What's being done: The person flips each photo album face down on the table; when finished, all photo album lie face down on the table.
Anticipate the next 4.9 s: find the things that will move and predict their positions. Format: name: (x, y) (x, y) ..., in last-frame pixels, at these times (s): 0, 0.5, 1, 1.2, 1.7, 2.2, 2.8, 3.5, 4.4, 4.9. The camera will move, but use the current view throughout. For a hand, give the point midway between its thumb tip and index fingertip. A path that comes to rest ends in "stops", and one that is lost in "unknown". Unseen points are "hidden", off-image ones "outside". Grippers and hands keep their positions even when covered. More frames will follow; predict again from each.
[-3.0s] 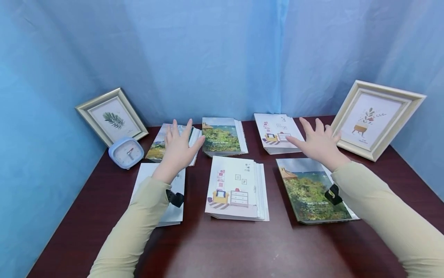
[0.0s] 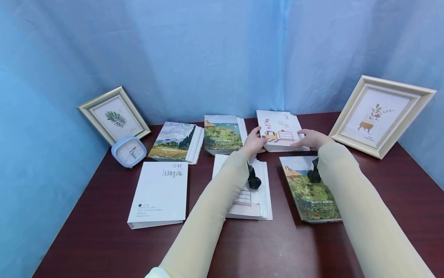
pink and white illustrated photo album: (282, 130) (280, 129) (278, 130) (276, 130) (272, 128) (269, 127) (267, 125) (274, 123) (282, 124) (286, 123)
left hand: (267, 132) (266, 131) (267, 131) (265, 131) (263, 128) (265, 125) (269, 121) (281, 117) (280, 126) (285, 128)
right hand: (297, 138) (296, 138) (295, 137) (294, 138) (289, 138) (284, 138) (278, 133) (283, 114) (289, 116) (296, 119)

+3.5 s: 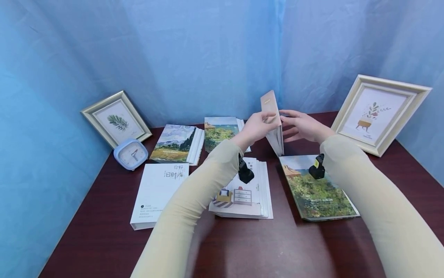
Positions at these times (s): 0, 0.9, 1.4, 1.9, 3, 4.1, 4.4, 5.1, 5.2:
pink and white illustrated photo album: (273, 123) (280, 124) (285, 123) (288, 123) (285, 127) (283, 132) stops
left hand: (279, 118) (279, 126) (284, 128) (286, 127) (291, 139) (288, 143) unknown
right hand: (282, 114) (288, 116) (294, 119) (298, 117) (306, 124) (310, 136) stops

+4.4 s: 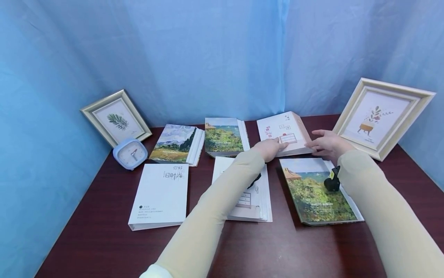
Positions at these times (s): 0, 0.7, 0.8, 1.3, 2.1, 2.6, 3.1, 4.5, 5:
right hand: (311, 139) (312, 140) (311, 139) (309, 133) (283, 130) (267, 130) (259, 132) (245, 142) (244, 143)

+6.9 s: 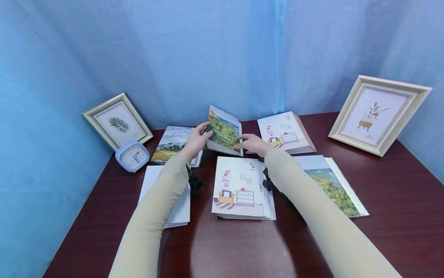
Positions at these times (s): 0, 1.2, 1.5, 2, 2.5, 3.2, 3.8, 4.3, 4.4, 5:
green coastal painting photo album: (225, 131) (227, 126) (229, 126) (231, 126) (236, 127) (238, 128) (236, 128) (234, 129) (233, 130) (232, 133)
left hand: (215, 126) (224, 117) (226, 118) (228, 122) (235, 129) (236, 130) (236, 130) (238, 133) (238, 135) (227, 146)
right hand: (239, 142) (235, 124) (238, 119) (239, 120) (245, 121) (248, 123) (245, 125) (245, 127) (246, 128) (248, 135)

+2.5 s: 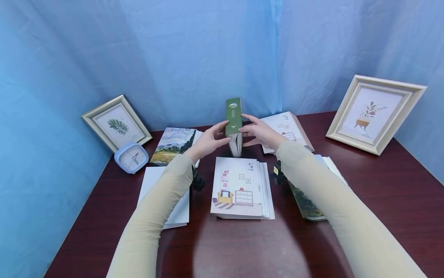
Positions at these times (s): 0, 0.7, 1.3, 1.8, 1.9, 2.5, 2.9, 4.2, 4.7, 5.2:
green coastal painting photo album: (234, 127) (236, 128) (235, 128) (232, 129) (232, 130) (230, 134) stops
left hand: (233, 129) (235, 130) (235, 130) (237, 134) (237, 135) (226, 147) (224, 149) (224, 150) (222, 147) (222, 144)
right hand: (244, 121) (247, 123) (244, 125) (244, 128) (244, 129) (246, 135) (247, 138) (250, 141) (250, 139) (247, 137)

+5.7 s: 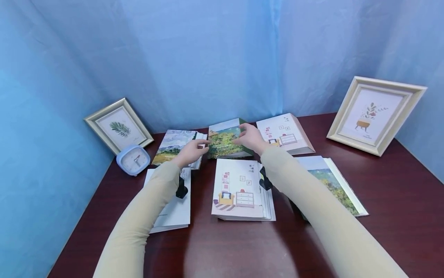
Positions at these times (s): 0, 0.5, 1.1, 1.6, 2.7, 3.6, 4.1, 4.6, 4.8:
wheat field and cypress photo album: (179, 148) (179, 148) (179, 148) (179, 148) (181, 147) (183, 144) (181, 142) (180, 138) (181, 136)
left hand: (214, 145) (197, 143) (174, 148) (175, 152) (169, 150) (170, 144) (169, 142) (168, 135) (171, 133)
right hand: (238, 134) (229, 139) (211, 144) (202, 152) (197, 158) (197, 158) (197, 157) (199, 153) (200, 149)

